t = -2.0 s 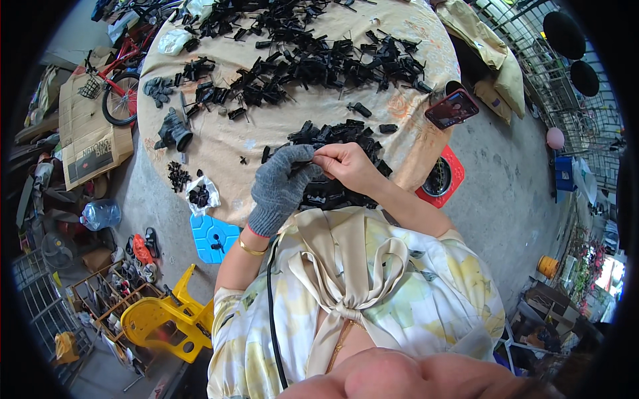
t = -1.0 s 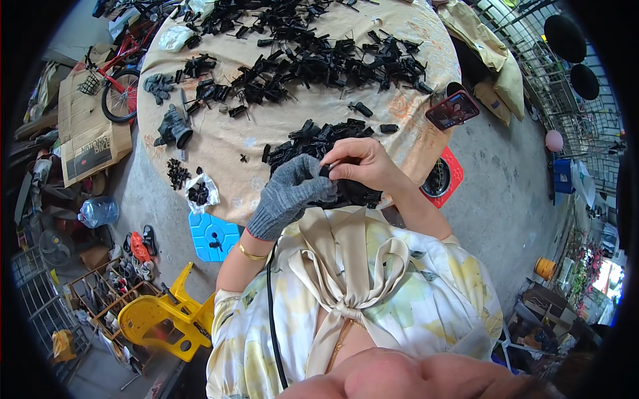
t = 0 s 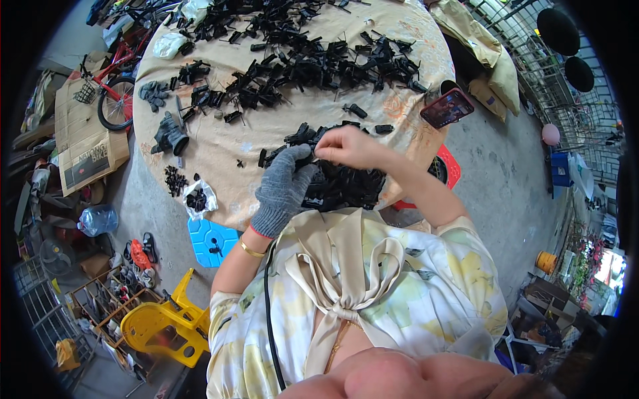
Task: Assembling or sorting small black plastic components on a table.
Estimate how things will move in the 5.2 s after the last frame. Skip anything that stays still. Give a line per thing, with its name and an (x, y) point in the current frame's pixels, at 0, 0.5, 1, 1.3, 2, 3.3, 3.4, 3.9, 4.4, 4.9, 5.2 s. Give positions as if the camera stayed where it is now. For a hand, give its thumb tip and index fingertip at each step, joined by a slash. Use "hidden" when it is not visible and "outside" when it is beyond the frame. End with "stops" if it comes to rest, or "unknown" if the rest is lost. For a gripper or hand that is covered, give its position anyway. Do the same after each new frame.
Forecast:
small metal trimming tool: (316, 160) (316, 142) (316, 125) (310, 139) (306, 162) (324, 156) (322, 163) (319, 170) hidden hidden hidden
small black plastic component: hidden hidden (305, 124) (302, 140) (293, 170) (315, 166) (311, 165) (310, 169) (305, 161) hidden hidden
small black plastic component: hidden hidden hidden hidden hidden hidden hidden hidden hidden (326, 106) (296, 162)
left hand: (307, 170)/(303, 153) (312, 183)/(309, 159) (317, 156)/(287, 111) (308, 160)/(296, 132) (307, 174)/(299, 159) (315, 179)/(311, 172) (310, 175)/(306, 167) (313, 179)/(306, 161) (310, 171)/(306, 153) (294, 165)/(288, 145) (281, 160)/(304, 143)
right hand: (318, 152)/(319, 152) (345, 84)/(356, 81) (310, 133)/(311, 131) (308, 146)/(306, 147) (305, 161)/(300, 167) (325, 166)/(320, 162) (327, 164)/(325, 164) (322, 170)/(319, 174) (322, 139)/(328, 134) (332, 113)/(333, 105) (308, 167)/(295, 156)

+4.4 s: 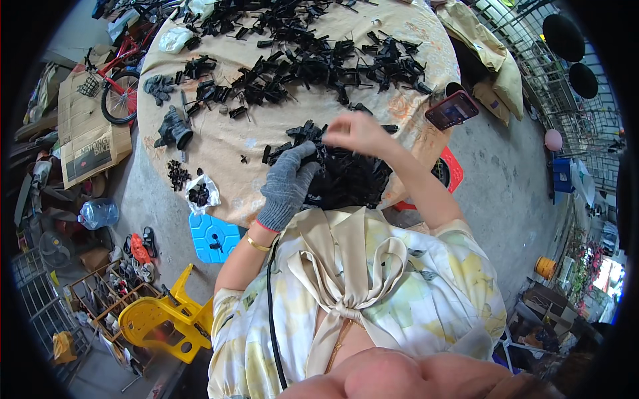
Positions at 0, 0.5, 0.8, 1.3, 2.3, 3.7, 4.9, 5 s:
small metal trimming tool: hidden hidden hidden (321, 151) (326, 154) (319, 167) (349, 173) (348, 172)
small black plastic component: hidden (332, 104) (302, 158) (309, 149) (312, 160) (310, 165) hidden hidden
bunch of black plastic components: (211, 93) (211, 93) (211, 93) (211, 93) (211, 93) (211, 93) (267, 90) (275, 92)
left hand: (315, 168)/(311, 149) (299, 161)/(293, 141) (287, 156)/(310, 139) (310, 162)/(303, 137) (316, 174)/(307, 138) (316, 176)/(308, 155) (262, 72)/(247, 71) (274, 72)/(260, 69)
right hand: (328, 137)/(334, 131) (338, 111)/(339, 103) (314, 164)/(301, 152) (327, 150)/(323, 151) (319, 162)/(322, 151) (324, 168)/(323, 172) (346, 177)/(350, 172) (347, 177)/(351, 171)

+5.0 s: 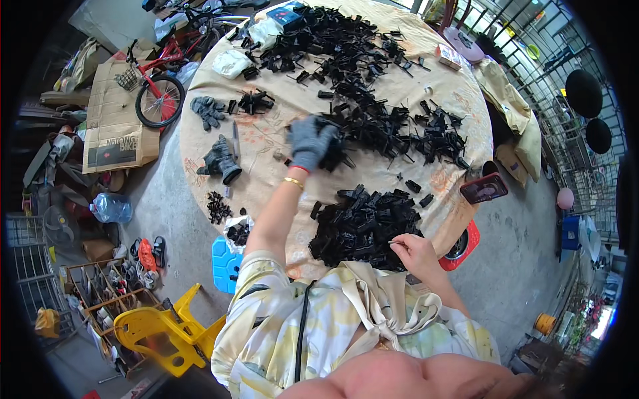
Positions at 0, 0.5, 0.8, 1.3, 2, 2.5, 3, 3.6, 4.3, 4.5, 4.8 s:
small metal trimming tool: (393, 242) (397, 242) (404, 246) (402, 245) (431, 241) (417, 242) (411, 242) (396, 252) (385, 236) stops
bunch of black plastic components: (330, 150) (350, 167) hidden hidden hidden hidden hidden hidden hidden hidden hidden
small cluster of black plastic components: (256, 102) (256, 102) (261, 106) (375, 145) hidden hidden hidden hidden hidden hidden hidden
left hand: (333, 129)/(317, 122) (281, 104)/(277, 98) (254, 93)/(239, 91) (384, 161)/(378, 129) (258, 155)/(260, 151) (298, 161)/(285, 147) (377, 212)/(374, 185) (379, 239)/(378, 217) (380, 247)/(376, 222) (381, 247)/(375, 225) (379, 247)/(379, 232)
right hand: (392, 246)/(395, 241) (397, 245)/(399, 239) (403, 249)/(406, 245) (401, 250)/(403, 244) (428, 246)/(431, 240) (413, 246)/(417, 239) (398, 247)/(405, 235) (389, 260)/(390, 256) (388, 238)/(384, 238) (387, 240)/(383, 242) (384, 241)/(382, 244)

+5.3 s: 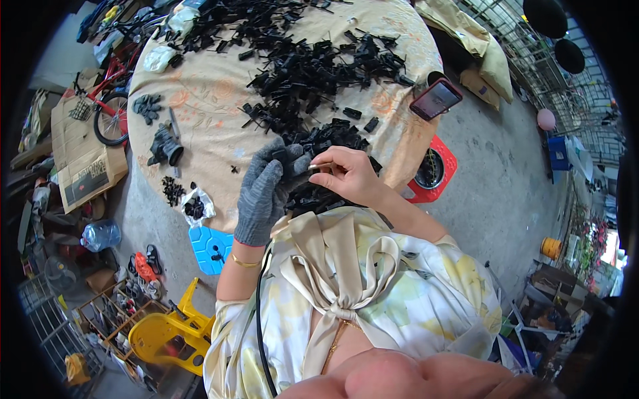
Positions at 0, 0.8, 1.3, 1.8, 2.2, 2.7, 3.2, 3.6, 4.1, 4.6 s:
small metal trimming tool: (321, 167) (311, 173) hidden hidden hidden (297, 156) (299, 162) (311, 160) (327, 158) (313, 164)
small black plastic component: hidden hidden hidden (310, 106) (286, 159) (286, 155) (287, 169) (279, 163) (310, 168) (301, 172)
left hand: (275, 162)/(280, 142) (313, 180)/(304, 155) (310, 180)/(302, 160) (311, 183)/(298, 151) (273, 166)/(292, 147) (296, 166)/(286, 140) (297, 174)/(290, 157) (292, 169)/(277, 144) (299, 193)/(288, 156) (303, 182)/(298, 179)
right hand: (312, 178)/(315, 166) (315, 169)/(310, 175) (311, 171)/(311, 174) (319, 106)/(311, 102) (296, 163)/(281, 154) (303, 155)/(297, 155) (298, 162)/(298, 166) (313, 165)/(313, 166) (316, 167)/(314, 159) (312, 174)/(306, 160)

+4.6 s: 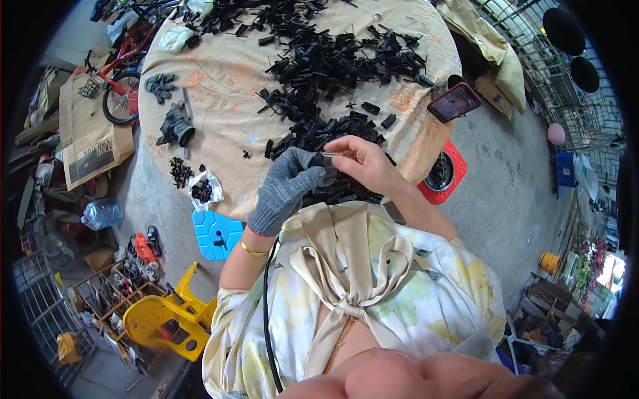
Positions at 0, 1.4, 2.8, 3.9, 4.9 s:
small metal trimming tool: (332, 155) (326, 112) (325, 135) (316, 156) (336, 167)
small black plastic component: hidden hidden (308, 142) (305, 158) (318, 173)
left hand: (321, 171)/(315, 168) (317, 177)/(314, 153) (318, 162)/(299, 122) (313, 164)/(306, 146) (310, 169)/(316, 147)
right hand: (329, 164)/(324, 150) (321, 121)/(329, 116) (321, 145)/(320, 137) (322, 156)/(319, 156) (326, 178)/(331, 165)

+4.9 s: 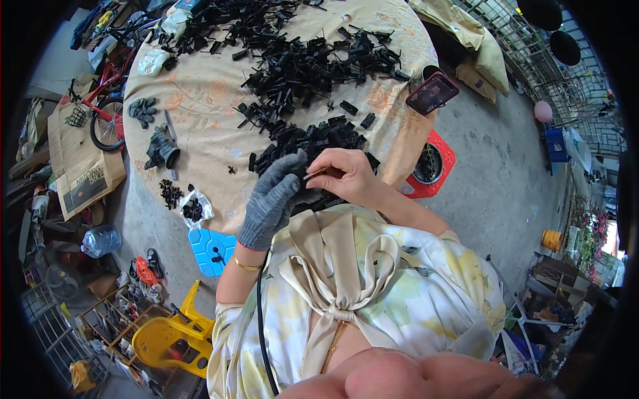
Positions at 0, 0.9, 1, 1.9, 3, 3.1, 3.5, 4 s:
small metal trimming tool: (316, 174) (301, 175) (299, 172) (279, 150) (287, 167) (288, 165) (303, 179) (298, 171)
small black plastic component: hidden hidden hidden (269, 153) (280, 171) (276, 168) (289, 177) (286, 171)
left hand: (291, 178)/(295, 156) (301, 185)/(292, 170) (297, 186)/(290, 167) (286, 168)/(263, 133) (283, 172)/(275, 157) (284, 174)/(273, 151) (281, 178)/(286, 154) (299, 180)/(288, 158)
right hand: (307, 185)/(311, 172) (300, 174)/(296, 179) (298, 172)/(296, 174) (272, 161)/(276, 159) (290, 164)/(290, 173) (289, 167)/(288, 169) (298, 191)/(300, 177) (301, 168)/(298, 172)

